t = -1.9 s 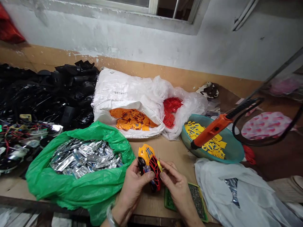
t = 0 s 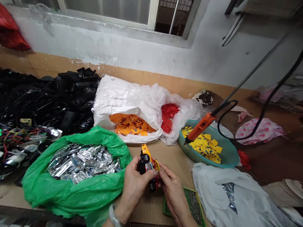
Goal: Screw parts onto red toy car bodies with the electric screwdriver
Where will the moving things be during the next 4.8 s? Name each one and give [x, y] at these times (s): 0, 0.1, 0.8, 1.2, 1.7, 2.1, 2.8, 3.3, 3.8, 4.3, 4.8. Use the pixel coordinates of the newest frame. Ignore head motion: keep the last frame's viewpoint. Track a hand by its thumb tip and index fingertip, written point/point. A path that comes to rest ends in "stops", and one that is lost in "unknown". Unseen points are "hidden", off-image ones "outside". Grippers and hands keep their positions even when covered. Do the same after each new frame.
red and orange toy car body: [149, 164] [149, 164] [151, 165] [148, 165] [143, 168] [145, 174] [147, 185] [147, 184] [144, 184] [147, 195] [153, 198]
orange electric screwdriver: [200, 128] [200, 128] [200, 128] [200, 128] [200, 128] [200, 128] [200, 128] [200, 128] [200, 128] [200, 138] [225, 182]
black toy car chassis: [143, 166] [144, 165] [145, 167] [143, 168] [137, 173] hidden hidden hidden hidden hidden hidden
yellow toy car roof piece: [156, 165] [156, 165] [157, 167] [155, 168] [148, 173] [149, 180] [149, 188] [149, 185] [145, 184] [149, 196] [154, 200]
left hand: [157, 170]/[150, 163] [157, 170]/[150, 163] [158, 172]/[152, 165] [155, 171]/[150, 162] [153, 177]/[146, 165] [152, 181]/[146, 170] [152, 189]/[149, 173] [151, 186]/[147, 173] [148, 185]/[146, 174] [152, 197]/[149, 184] [159, 201]/[155, 187]
right hand: [159, 167]/[154, 161] [160, 167]/[154, 161] [159, 170]/[155, 163] [159, 173]/[154, 165] [152, 183]/[150, 172] [150, 188]/[150, 176] [149, 192]/[146, 180] [151, 192]/[147, 177] [159, 184]/[159, 170] [185, 143]/[191, 138] [193, 176]/[195, 172]

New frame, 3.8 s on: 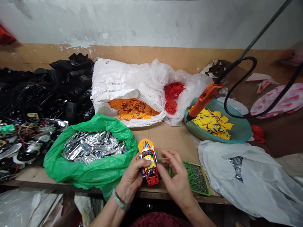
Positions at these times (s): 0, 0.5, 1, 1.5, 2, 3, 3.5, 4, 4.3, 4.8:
red and orange toy car body: [149, 162] [152, 171] [158, 173] [158, 173] [159, 174] [157, 174] [157, 174] [158, 173] [156, 171] [154, 169]
orange electric screwdriver: [205, 100] [206, 112] [231, 157] [228, 159] [226, 159] [211, 147] [212, 151] [213, 153] [222, 154] [219, 159]
yellow toy car roof piece: [150, 162] [154, 171] [159, 175] [159, 175] [159, 175] [158, 175] [158, 175] [160, 174] [157, 172] [156, 168]
left hand: [152, 163]/[150, 153] [156, 172]/[154, 162] [163, 176]/[160, 164] [164, 175]/[160, 165] [164, 175]/[161, 165] [162, 175]/[158, 165] [162, 176]/[159, 166] [163, 175]/[160, 164] [162, 171]/[157, 161] [161, 170]/[157, 162]
right hand: [162, 162]/[162, 149] [189, 122]/[197, 115] [197, 153]/[200, 149] [196, 158]/[198, 153] [196, 157]/[197, 153] [178, 151]/[177, 145] [177, 155]/[176, 149] [178, 157]/[178, 151] [193, 155]/[193, 151] [192, 159]/[192, 154]

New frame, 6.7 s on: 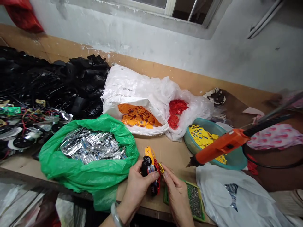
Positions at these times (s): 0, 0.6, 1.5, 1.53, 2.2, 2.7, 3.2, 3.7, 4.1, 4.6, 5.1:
red and orange toy car body: [152, 168] [153, 168] [152, 168] [152, 168] [152, 171] [152, 178] [154, 179] [156, 180] [155, 180] [156, 180] [157, 183]
orange electric screwdriver: [220, 146] [220, 146] [220, 146] [220, 146] [220, 146] [220, 146] [220, 146] [219, 148] [214, 149] [212, 151] [210, 156]
yellow toy car roof piece: [161, 168] [161, 168] [159, 168] [159, 169] [156, 172] [154, 178] [156, 179] [158, 179] [158, 180] [159, 181] [160, 183]
left hand: [160, 171]/[155, 163] [162, 171]/[156, 165] [160, 171]/[155, 163] [160, 171]/[154, 163] [162, 177]/[154, 166] [158, 179]/[155, 167] unknown
right hand: [164, 171]/[159, 164] [164, 172]/[159, 164] [161, 175]/[158, 167] [161, 175]/[158, 167] [155, 181]/[155, 172] [160, 173]/[156, 174] [206, 150]/[219, 146] [194, 146]/[192, 140] [188, 149]/[184, 145] [186, 151]/[183, 147] [180, 160]/[179, 157]

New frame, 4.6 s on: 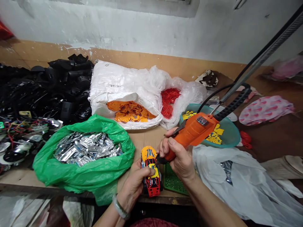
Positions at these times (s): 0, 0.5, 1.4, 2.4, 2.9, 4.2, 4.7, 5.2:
orange electric screwdriver: [191, 134] [190, 140] [220, 166] [232, 160] [217, 150] [211, 156] [220, 169] [220, 172]
right hand: [170, 139]/[168, 135] [165, 148]/[165, 145] [198, 164]/[196, 159] [203, 159]/[200, 154] [189, 151]/[187, 147] [180, 158]/[180, 153] [196, 169]/[195, 164] [195, 170]/[194, 165]

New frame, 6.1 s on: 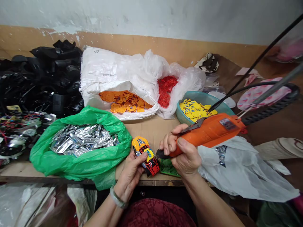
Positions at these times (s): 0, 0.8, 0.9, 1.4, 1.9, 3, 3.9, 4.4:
red and orange toy car body: [146, 156] [145, 156] [145, 155] [146, 155] [139, 152] [132, 145] [132, 143] [150, 134]
orange electric screwdriver: [207, 134] [195, 137] [195, 138] [196, 137] [195, 127] [182, 95] stops
black toy car chassis: hidden hidden hidden hidden [135, 161] [127, 149] [128, 144] [129, 154]
yellow toy car roof piece: [149, 154] [147, 154] [147, 154] [148, 153] [141, 152] [137, 145] hidden hidden
left hand: [149, 152]/[145, 146] [148, 151]/[145, 147] [148, 152]/[144, 147] [151, 151]/[145, 145] [142, 150]/[139, 143] [125, 144]/[130, 142] [129, 140]/[132, 145] [123, 148]/[125, 145]
right hand: [179, 138]/[178, 132] [170, 141]/[169, 136] [169, 142]/[169, 137] [167, 144]/[168, 140] [172, 130]/[173, 124] [128, 157]/[130, 136] [128, 150]/[128, 137] [153, 131]/[148, 128]

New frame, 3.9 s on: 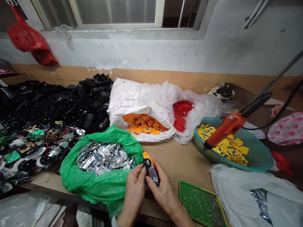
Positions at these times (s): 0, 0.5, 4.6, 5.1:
red and orange toy car body: [151, 168] [171, 161] hidden hidden
black toy car chassis: [148, 170] [149, 181] hidden hidden
left hand: [150, 166]/[151, 170] [144, 173]/[144, 170] unknown
right hand: [148, 176]/[147, 161] [174, 159]/[168, 154] [177, 119]/[176, 118] [179, 117]/[182, 116]

